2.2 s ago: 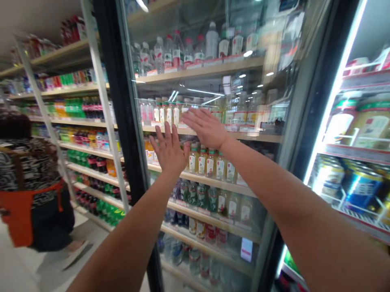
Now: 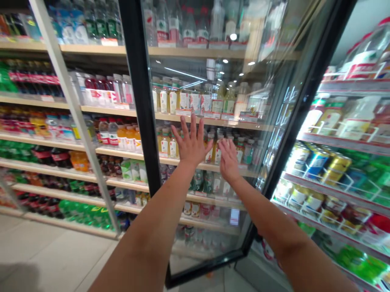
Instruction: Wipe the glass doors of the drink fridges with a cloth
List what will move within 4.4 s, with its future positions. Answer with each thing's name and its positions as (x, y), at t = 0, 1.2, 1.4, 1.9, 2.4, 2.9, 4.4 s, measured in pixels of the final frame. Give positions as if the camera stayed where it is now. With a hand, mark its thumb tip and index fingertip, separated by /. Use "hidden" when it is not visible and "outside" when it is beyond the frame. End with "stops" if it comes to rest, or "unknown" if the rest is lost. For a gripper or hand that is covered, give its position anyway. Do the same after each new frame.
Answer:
small patterned white cloth: (222, 148) (243, 155) (235, 134) (212, 141) (199, 97) (215, 73) (207, 72)
left hand: (211, 140)/(203, 118) (212, 139)/(204, 118) (212, 139)/(203, 118) (208, 140)/(212, 123) (212, 114)/(210, 92) (224, 103)/(229, 79) (209, 97)/(218, 75)
right hand: (230, 153)/(226, 140) (240, 158)/(248, 144) (233, 143)/(232, 129) (246, 105)/(256, 89) (253, 101)/(262, 88) (253, 102)/(263, 88) (255, 103)/(264, 89)

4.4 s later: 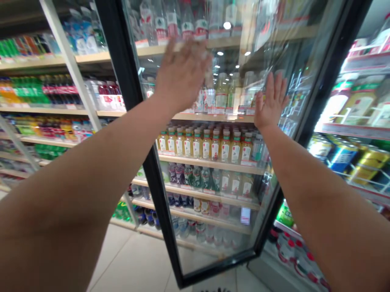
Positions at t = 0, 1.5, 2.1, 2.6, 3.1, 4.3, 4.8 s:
small patterned white cloth: (200, 62) (203, 52) (219, 109) (212, 63) (200, 46) (220, 60) (226, 92)
left hand: (204, 90)/(213, 64) (212, 85)/(221, 64) (215, 108)/(230, 103) (208, 80)/(220, 62) (204, 77)/(222, 53) (222, 89)/(238, 62) (219, 106)/(235, 86)
right hand: (259, 93)/(270, 75) (248, 99)/(249, 83) (248, 99)/(249, 82) (251, 99)/(251, 82) stops

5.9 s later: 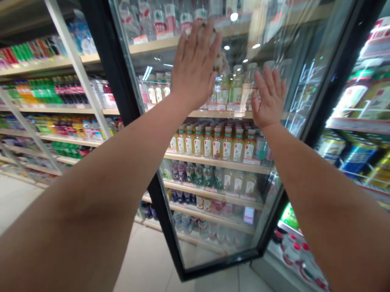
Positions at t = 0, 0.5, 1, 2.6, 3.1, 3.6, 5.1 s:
small patterned white cloth: (218, 55) (236, 93) (239, 93) (269, 61) hidden hidden (228, 68)
left hand: (219, 82)/(233, 44) (221, 110)/(249, 85) (221, 107)/(256, 74) (227, 100)/(244, 67) (223, 100)/(240, 66) (218, 97)/(234, 60) (217, 100)/(207, 50)
right hand: (254, 94)/(255, 73) (254, 94)/(255, 74) (257, 93)/(258, 70) (265, 73)/(269, 51) unknown

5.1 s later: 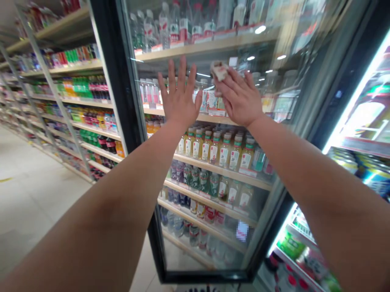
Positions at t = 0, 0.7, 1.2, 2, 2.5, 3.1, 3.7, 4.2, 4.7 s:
small patterned white cloth: (219, 75) (228, 79) (264, 75) (254, 62) (218, 86) (240, 64) (260, 59) (263, 60) (231, 73)
left hand: (207, 104)/(195, 57) (206, 103)/(195, 55) (201, 91)/(198, 58) (205, 92)/(198, 61) (202, 92)/(197, 63) (205, 94)/(199, 60) (203, 92)/(198, 62) stops
right hand: (226, 93)/(218, 75) (232, 99)/(227, 80) (247, 94)/(249, 72) (234, 95)/(232, 74) (224, 105)/(216, 91) (233, 95)/(232, 73) (245, 85)/(244, 62) (244, 91)/(245, 69) (231, 104)/(228, 82)

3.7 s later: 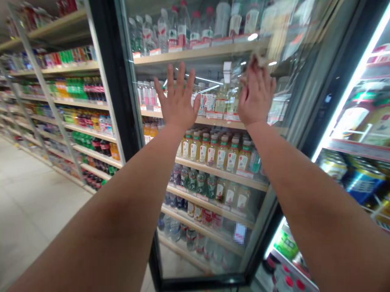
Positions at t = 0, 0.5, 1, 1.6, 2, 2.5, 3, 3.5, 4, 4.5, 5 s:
small patterned white cloth: (255, 67) (257, 67) (228, 79) (257, 80) (260, 83) (249, 49) (221, 77) (256, 77) (231, 74) (222, 85) (254, 69)
right hand: (241, 90)/(240, 68) (240, 95)/(241, 75) (228, 108)/(225, 87) (242, 104)/(243, 84) (244, 105)/(247, 84) (237, 81)/(238, 57) (222, 97)/(217, 79) (234, 99)/(236, 79) (224, 107)/(220, 87) (222, 109)/(219, 90) (233, 96)/(236, 76)

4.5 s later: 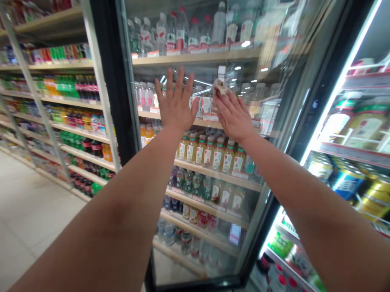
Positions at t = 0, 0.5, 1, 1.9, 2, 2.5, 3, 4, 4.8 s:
small patterned white cloth: (220, 89) (249, 77) (222, 80) (269, 81) (244, 80) (270, 88) (277, 136) (199, 92) (201, 43)
left hand: (200, 99)/(193, 74) (195, 100)/(193, 73) (196, 99)/(193, 72) (199, 102)/(195, 72) (198, 101)/(195, 71) (199, 101)/(194, 73) (197, 99)/(194, 72) (200, 112)/(208, 90) (207, 69)/(208, 44)
right hand: (220, 112)/(216, 95) (230, 100)/(233, 82) (220, 102)/(218, 84) (244, 99)/(247, 83) (236, 106)/(236, 89) (262, 106)/(264, 90) (268, 144)/(272, 127) (238, 85)/(245, 66) (235, 86)/(242, 68)

